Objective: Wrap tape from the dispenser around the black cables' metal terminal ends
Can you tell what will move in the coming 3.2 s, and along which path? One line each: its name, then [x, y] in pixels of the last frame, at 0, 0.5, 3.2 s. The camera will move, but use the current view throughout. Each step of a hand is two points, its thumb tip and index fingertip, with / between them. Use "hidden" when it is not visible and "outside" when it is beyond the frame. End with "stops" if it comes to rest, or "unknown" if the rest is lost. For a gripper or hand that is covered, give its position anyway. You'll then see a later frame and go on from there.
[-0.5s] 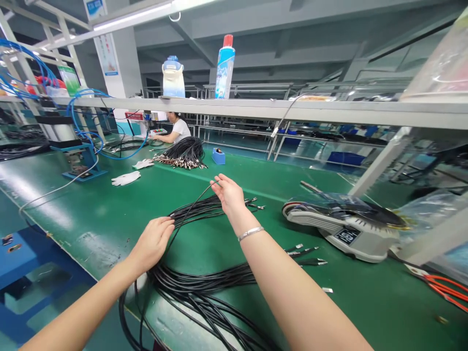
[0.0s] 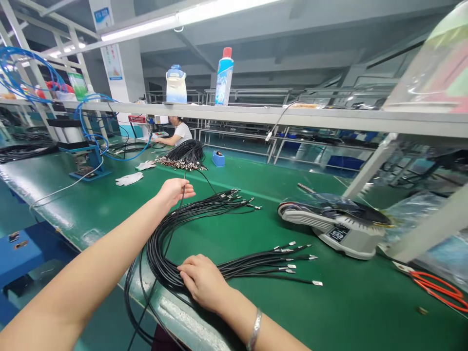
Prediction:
black cable with metal terminals: [174, 222] [181, 202] [193, 245]
left hand: [186, 173]/[188, 175] [181, 110]/[186, 113] [233, 217]/[228, 222]
right hand: [182, 275]/[175, 274] [183, 275]/[176, 275] [356, 299]/[332, 286]

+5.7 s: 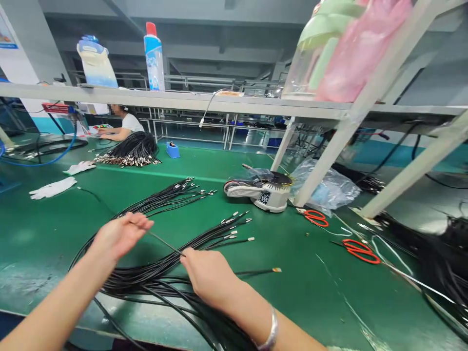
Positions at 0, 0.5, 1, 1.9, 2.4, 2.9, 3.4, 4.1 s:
black cable with metal terminals: [161, 240] [135, 243] [94, 258] [152, 310] [154, 311] [154, 319] [268, 338] hidden
black cable with metal terminals: hidden hidden hidden hidden hidden hidden [189, 282] [212, 262]
left hand: [133, 219]/[138, 215] [70, 157]/[94, 152] [143, 202]/[144, 203] [254, 309]/[255, 325] [257, 311]/[253, 327] [259, 318]/[257, 336] [246, 293]/[250, 296] [265, 250]/[269, 252]

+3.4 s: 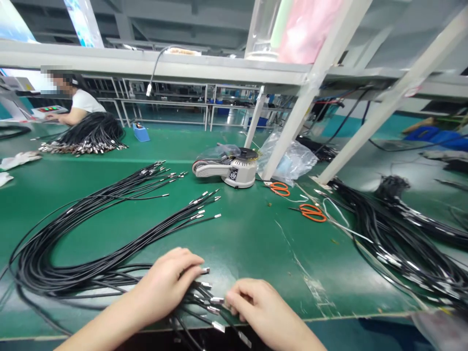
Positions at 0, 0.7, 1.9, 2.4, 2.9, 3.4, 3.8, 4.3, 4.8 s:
black cable with metal terminals: [139, 266] [170, 242] [171, 238] [164, 238] stops
small piece of yellow tape: hidden hidden [248, 163] [234, 214] [222, 237] [222, 236] [221, 234] [221, 231] [221, 230]
left hand: [199, 265]/[205, 267] [223, 223]/[228, 224] [214, 234]/[220, 231] [210, 229]/[216, 227] [212, 235]/[219, 227] [212, 237]/[220, 239] [211, 239]/[222, 238] [210, 239]/[223, 235] [210, 239]/[224, 232]
right hand: [229, 288]/[234, 308] [227, 219]/[225, 225] [251, 157]/[249, 159] [235, 208]/[232, 214] [223, 239]/[216, 235] [222, 236]/[218, 239] [221, 234]/[219, 240] stops

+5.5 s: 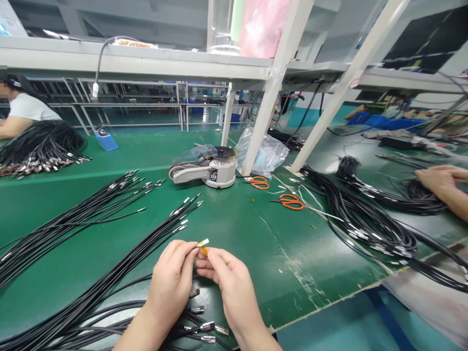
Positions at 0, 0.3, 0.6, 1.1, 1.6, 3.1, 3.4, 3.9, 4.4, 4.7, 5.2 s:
black cable with metal terminals: [136, 280] [134, 282] [135, 284] [135, 293] [134, 299] [116, 322] [103, 330] [122, 326] [128, 324] [232, 335] hidden
small piece of yellow tape: [204, 250] [201, 246] [202, 247] [203, 250] [202, 249] [227, 288] [225, 288] [229, 294] [233, 297] hidden hidden
left hand: [193, 251]/[202, 247] [194, 252]/[202, 245] [195, 253]/[202, 249] [200, 252]/[202, 265] [201, 251]/[199, 266] [223, 293]/[223, 293] [205, 291]/[207, 300] [224, 295]/[224, 308] [232, 297]/[234, 310] [194, 259]/[197, 263] [173, 253]/[178, 258]
right hand: [207, 248]/[199, 249] [217, 250]/[211, 245] [204, 250]/[202, 254] [205, 251]/[203, 254] [204, 252]/[202, 256] [228, 282]/[230, 287] [230, 283]/[229, 285] [234, 288]/[236, 296] [237, 294]/[245, 309] [244, 324]/[254, 346] [200, 239]/[200, 249]

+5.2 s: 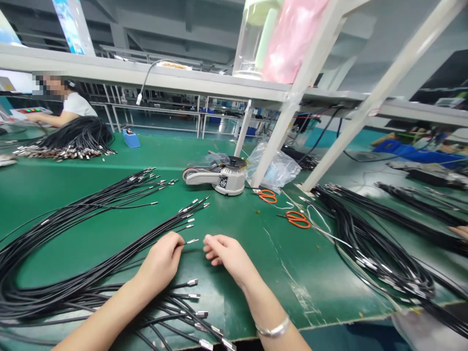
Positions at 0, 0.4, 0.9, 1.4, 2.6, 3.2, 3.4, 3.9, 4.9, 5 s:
black cable with metal terminals: [128, 266] [134, 268] [196, 250] [194, 244] [129, 258] [130, 258] [129, 258] [127, 261] [123, 274] [122, 274]
small piece of yellow tape: hidden hidden hidden [242, 170] [189, 248] [191, 249] [188, 245] [188, 240] [188, 246] [188, 246]
left hand: [179, 245]/[183, 250] [193, 246]/[196, 253] [192, 254]/[197, 250] [188, 251]/[195, 244] [177, 250]/[190, 246] [177, 251]/[192, 239] [179, 248]/[189, 236] [181, 245]/[186, 239] [185, 245]/[184, 256] [185, 244]/[183, 257]
right hand: [206, 236]/[205, 245] [197, 241]/[199, 246] [244, 175]/[240, 179] [243, 165]/[243, 167] [189, 254]/[187, 247] [191, 253]/[187, 246] [190, 254]/[187, 245] [190, 240]/[189, 249] [190, 249]/[187, 254] [190, 249]/[187, 254]

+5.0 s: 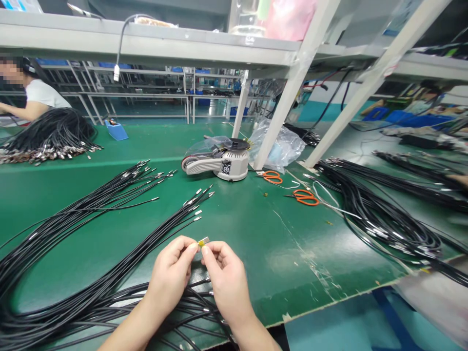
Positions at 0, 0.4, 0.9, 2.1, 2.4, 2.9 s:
black cable with metal terminals: [133, 287] [114, 300] [119, 298] [106, 319] [104, 320] [109, 319]
small piece of yellow tape: [201, 243] [203, 259] [212, 263] [219, 277] [219, 281] [221, 281]
left hand: [198, 242]/[197, 255] [202, 259]/[197, 273] [211, 263]/[208, 272] [212, 280]/[211, 288] [215, 281]/[211, 290] [221, 284]/[214, 292]
right hand: [205, 246]/[202, 251] [205, 257]/[206, 256] [220, 260]/[221, 268] [225, 274]/[227, 285] [225, 276]/[228, 289] [226, 277]/[228, 289]

